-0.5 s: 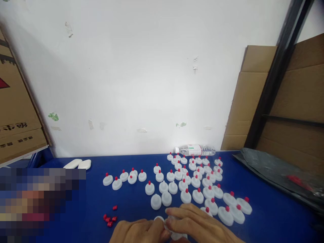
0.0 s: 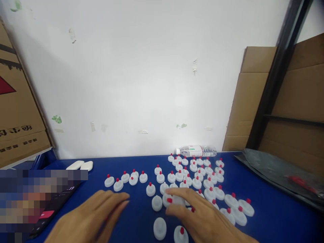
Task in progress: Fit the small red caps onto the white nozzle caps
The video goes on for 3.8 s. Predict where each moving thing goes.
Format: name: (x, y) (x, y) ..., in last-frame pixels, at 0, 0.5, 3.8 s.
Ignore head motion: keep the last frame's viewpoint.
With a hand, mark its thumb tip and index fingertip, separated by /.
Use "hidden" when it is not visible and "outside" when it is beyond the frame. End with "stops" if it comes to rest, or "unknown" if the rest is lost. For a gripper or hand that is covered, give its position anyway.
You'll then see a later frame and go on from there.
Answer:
white oval nozzle cap: (176, 202) (178, 216) (179, 215)
small red cap: (170, 200) hidden (180, 208)
right hand: (186, 215)/(166, 214) (178, 219)/(171, 221) (179, 198)/(169, 183)

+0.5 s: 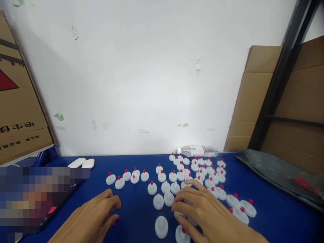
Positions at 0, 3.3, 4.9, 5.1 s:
left hand: (115, 211)/(116, 214) (105, 217)/(114, 215) unknown
right hand: (180, 218)/(173, 219) (181, 196)/(171, 182) (179, 197)/(184, 215) (180, 195)/(182, 212)

